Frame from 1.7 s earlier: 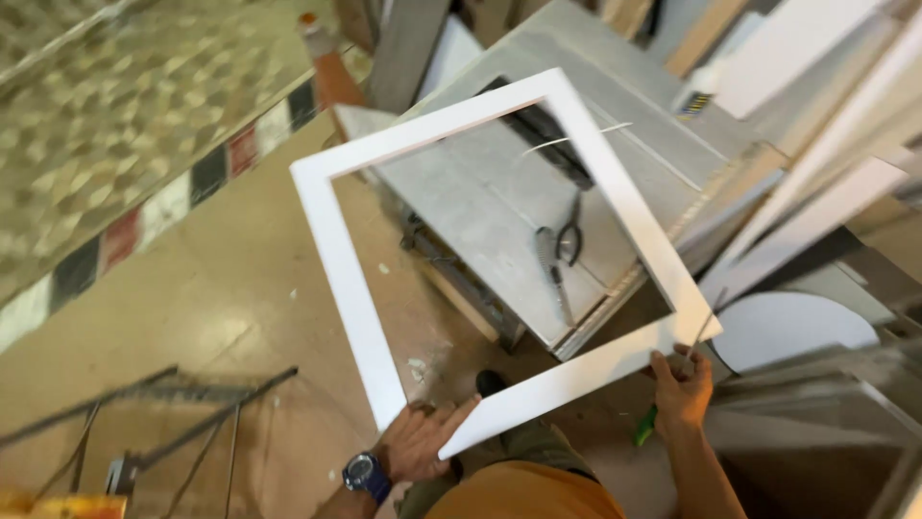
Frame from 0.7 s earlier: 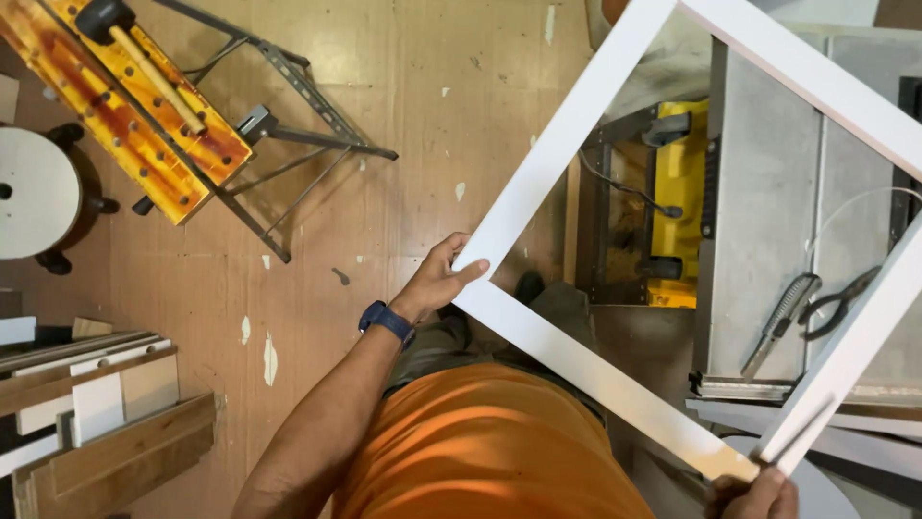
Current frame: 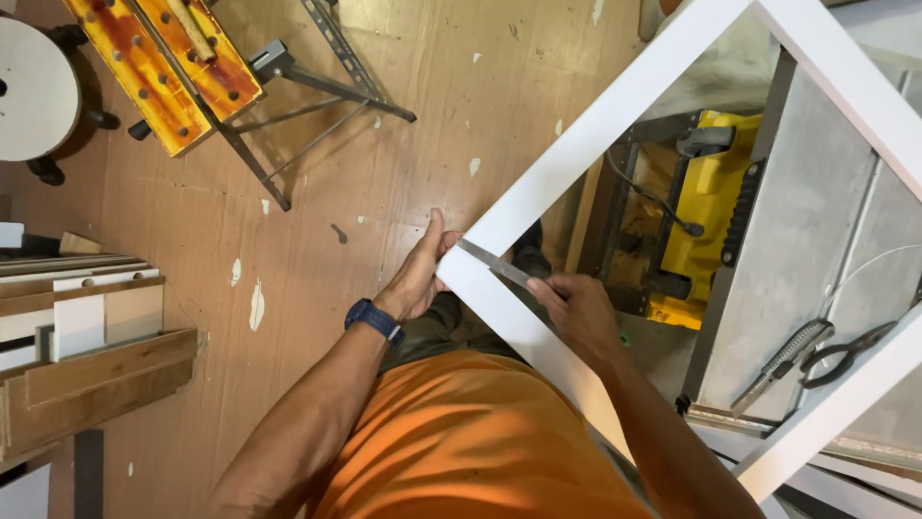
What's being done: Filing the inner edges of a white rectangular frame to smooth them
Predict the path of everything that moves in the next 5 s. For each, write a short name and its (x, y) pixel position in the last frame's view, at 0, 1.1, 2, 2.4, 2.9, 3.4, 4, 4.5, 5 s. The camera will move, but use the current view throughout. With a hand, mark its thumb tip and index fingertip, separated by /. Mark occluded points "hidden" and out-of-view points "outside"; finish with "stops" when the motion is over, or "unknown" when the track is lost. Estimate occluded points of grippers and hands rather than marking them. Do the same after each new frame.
white rectangular frame: (742, 248) (745, 250) (740, 232) (743, 235) (750, 234) (739, 240) (730, 236) (731, 253) (721, 247)
flat metal file with green handle: (516, 275) (521, 240) (505, 269) (510, 269) (534, 192) (547, 197) (528, 248) (555, 166) (508, 260)
left hand: (438, 212)/(478, 240) (424, 215)/(480, 246) (416, 216)/(474, 246) (431, 224)/(478, 251) (487, 264)/(482, 262) (484, 263)/(479, 264) (483, 269)/(479, 266) (482, 268)/(480, 263) (427, 230)/(469, 262)
right hand: (532, 285)/(537, 302) (534, 254)/(554, 282) (521, 273)/(542, 296) (528, 273)/(549, 295) (549, 209)/(568, 239) (564, 214)/(578, 249) (547, 258)/(567, 283) (559, 195)/(567, 229) (531, 275)/(544, 292)

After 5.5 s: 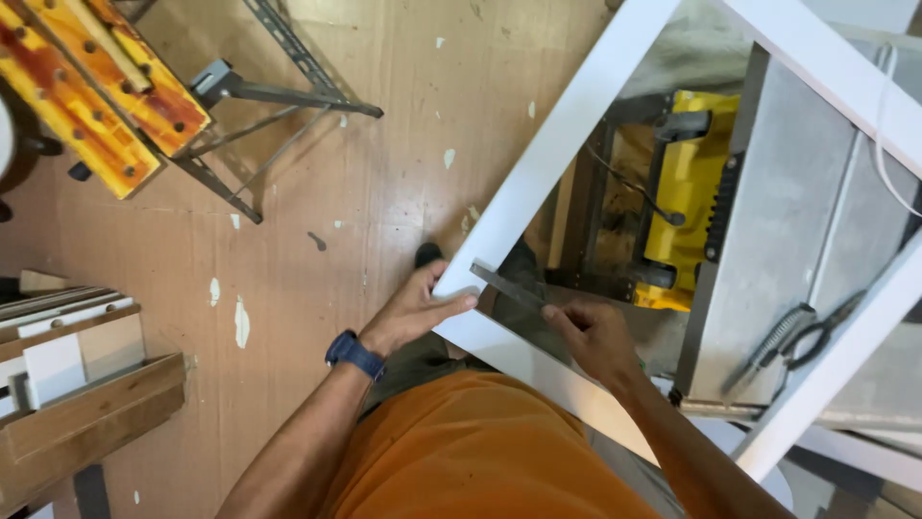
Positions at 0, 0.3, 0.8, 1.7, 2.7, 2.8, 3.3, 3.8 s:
white rectangular frame: (713, 252) (725, 231) (724, 241) (712, 264) (701, 262) (695, 271) (690, 271) (684, 269)
flat metal file with green handle: (526, 298) (531, 239) (560, 165) (611, 49) (609, 80) (588, 128) (617, 34) outside
left hand: (477, 295)/(470, 279) (498, 289)/(469, 268) (491, 286)/(467, 270) (481, 289)/(454, 261) (461, 290)/(439, 265) (460, 291)/(437, 270) (456, 297)/(432, 271) (456, 301)/(439, 275)
right hand: (548, 308)/(559, 326) (547, 242)/(564, 271) (574, 182)/(586, 210) (622, 70)/(641, 122) (625, 95)/(644, 144) (611, 113)/(629, 160) (632, 43)/(634, 89) (633, 24)/(630, 66)

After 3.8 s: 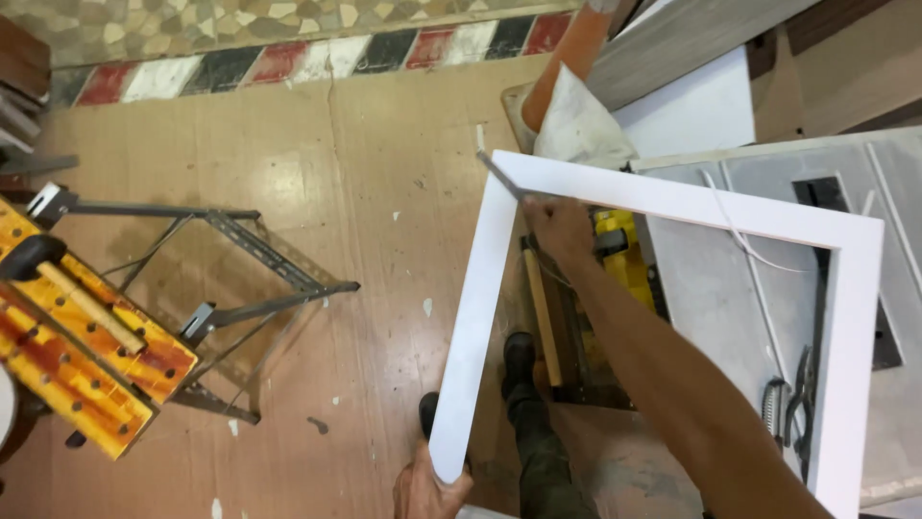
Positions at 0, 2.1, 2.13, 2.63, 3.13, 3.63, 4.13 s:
flat metal file with green handle: (514, 190) (531, 229) (531, 224) (519, 202) (503, 221) (497, 324) (492, 383)
left hand: (453, 476)/(431, 451) (475, 472)/(444, 445) (477, 459)/(446, 432) (451, 502)/(434, 477) (463, 486)/(454, 496) (466, 502)/(442, 478) (472, 498)/(439, 481)
right hand: (525, 207)/(535, 233) (552, 239)/(548, 256) (541, 250)/(535, 270) (534, 213)/(544, 247) (522, 230)/(527, 265) (515, 329)/(529, 357) (508, 388)/(528, 408)

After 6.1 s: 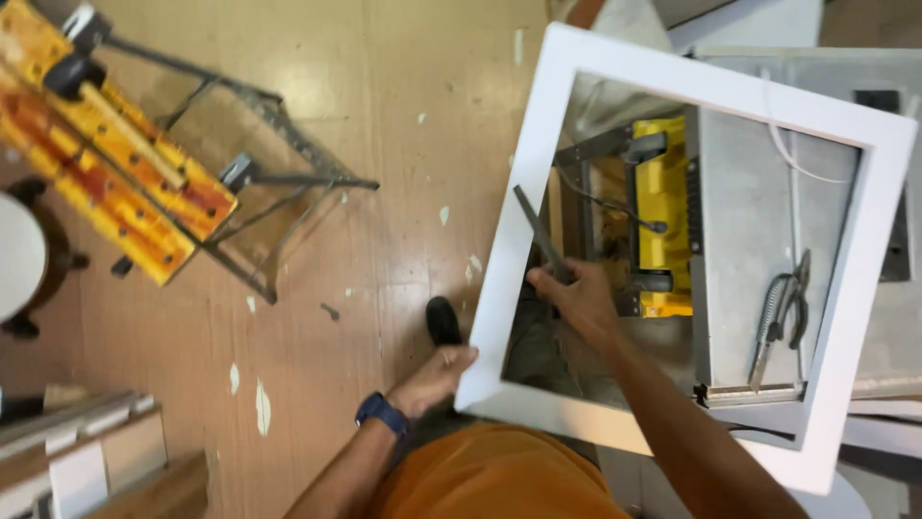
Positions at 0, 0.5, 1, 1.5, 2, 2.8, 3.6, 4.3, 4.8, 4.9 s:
white rectangular frame: (691, 259) (737, 280) (756, 305) (723, 261) (725, 262) (722, 265) (721, 246) (706, 249) (699, 261) (700, 259)
flat metal file with green handle: (545, 242) (580, 271) (589, 378) (597, 303) (536, 193) (627, 153) (646, 140) (602, 155) (551, 199) (503, 234)
left hand: (480, 355)/(487, 368) (551, 418)/(522, 424) (505, 190)/(504, 202) (520, 178)/(517, 212) (501, 176)/(506, 231) (521, 213)/(501, 218) (512, 201)/(493, 208) (497, 218)/(483, 217) (485, 232)/(476, 225) (490, 234)/(477, 226)
right hand: (529, 274)/(540, 283) (571, 296)/(592, 317) (591, 405)/(621, 417) (617, 316)/(630, 344) (549, 210)/(547, 231) (634, 175)/(625, 205) (644, 156)/(638, 184) (604, 174)/(601, 206) (558, 213)/(565, 242) (527, 248)/(536, 270)

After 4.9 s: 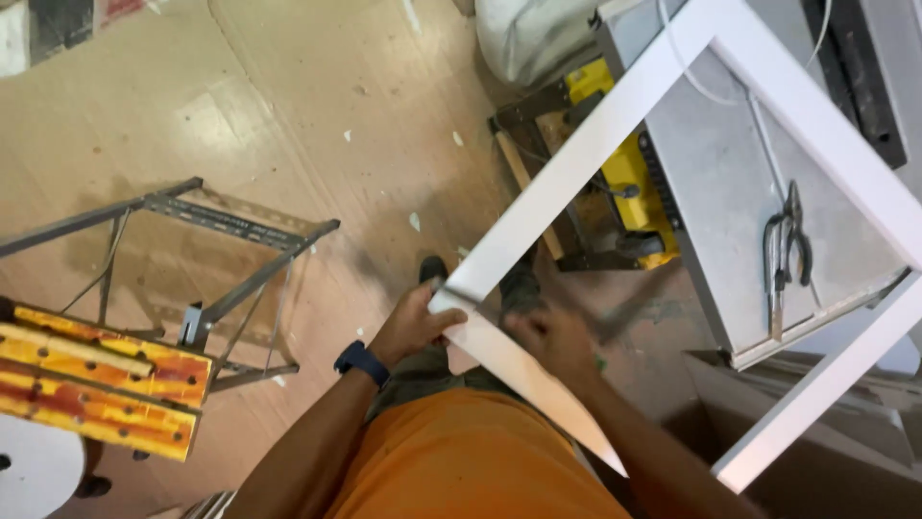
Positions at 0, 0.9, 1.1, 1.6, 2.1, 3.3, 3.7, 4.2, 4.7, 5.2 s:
white rectangular frame: (689, 271) (680, 286) (695, 280) (678, 297) (663, 296) (651, 282) (643, 291) (641, 283) (642, 275) (638, 289)
flat metal file with green handle: (480, 307) (553, 191) (582, 139) (550, 203) (537, 235) (522, 188) (529, 189) (557, 82) (536, 137) (495, 231)
left hand: (467, 316)/(451, 310) (454, 334)/(448, 323) (468, 327)/(454, 323) (487, 287)/(467, 257) (470, 303)/(446, 281) (462, 280)/(438, 262) (460, 284)/(436, 261) (453, 278)/(432, 260) (457, 277)/(432, 263) (472, 282)/(430, 274)
right hand: (510, 315)/(527, 329) (584, 216)/(584, 233) (596, 160)/(593, 193) (575, 231)/(581, 257) (558, 252)/(581, 286) (554, 214)/(557, 229) (553, 197)/(567, 227) (576, 111)/(585, 143) (548, 150)/(554, 164) (513, 255)/(525, 259)

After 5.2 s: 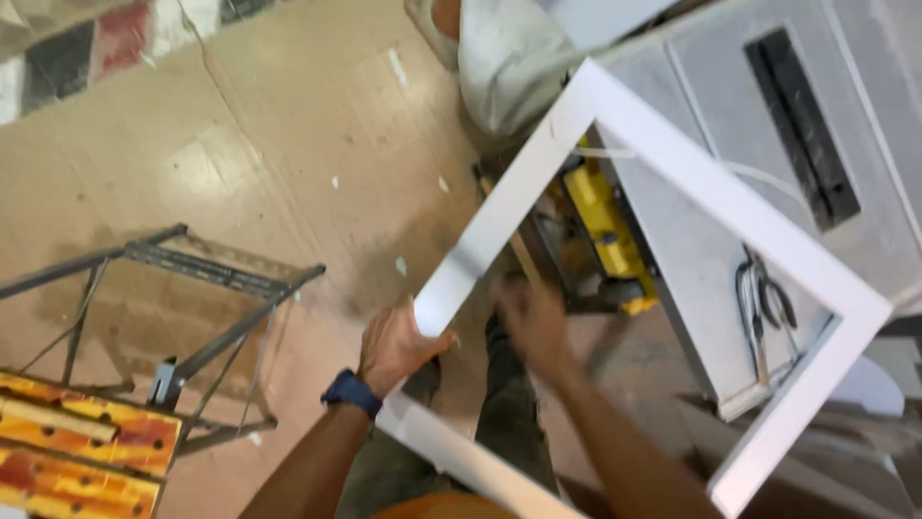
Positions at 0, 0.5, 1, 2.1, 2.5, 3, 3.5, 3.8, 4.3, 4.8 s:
white rectangular frame: (622, 332) (628, 342) (626, 331) (623, 348) (620, 352) (620, 352) (625, 346) stops
flat metal file with green handle: (480, 274) (512, 224) (544, 112) (556, 117) (553, 123) (540, 160) (555, 113) (557, 100) (546, 149) (564, 103)
left hand: (457, 327)/(415, 318) (456, 332)/(425, 322) (452, 331)/(420, 318) (436, 365)/(409, 343) (435, 368)/(411, 349) (434, 368)/(412, 349) (437, 363)/(411, 343) (438, 358)/(410, 337) (440, 364)/(414, 344) (438, 360)/(414, 331)
right hand: (498, 298)/(510, 302) (530, 242)/(541, 267) (563, 138)/(567, 168) (570, 141)/(567, 181) (570, 147)/(567, 187) (555, 180)/(554, 213) (567, 136)/(570, 179) (570, 123)/(580, 170) (557, 172)/(574, 215) (574, 134)/(565, 143)

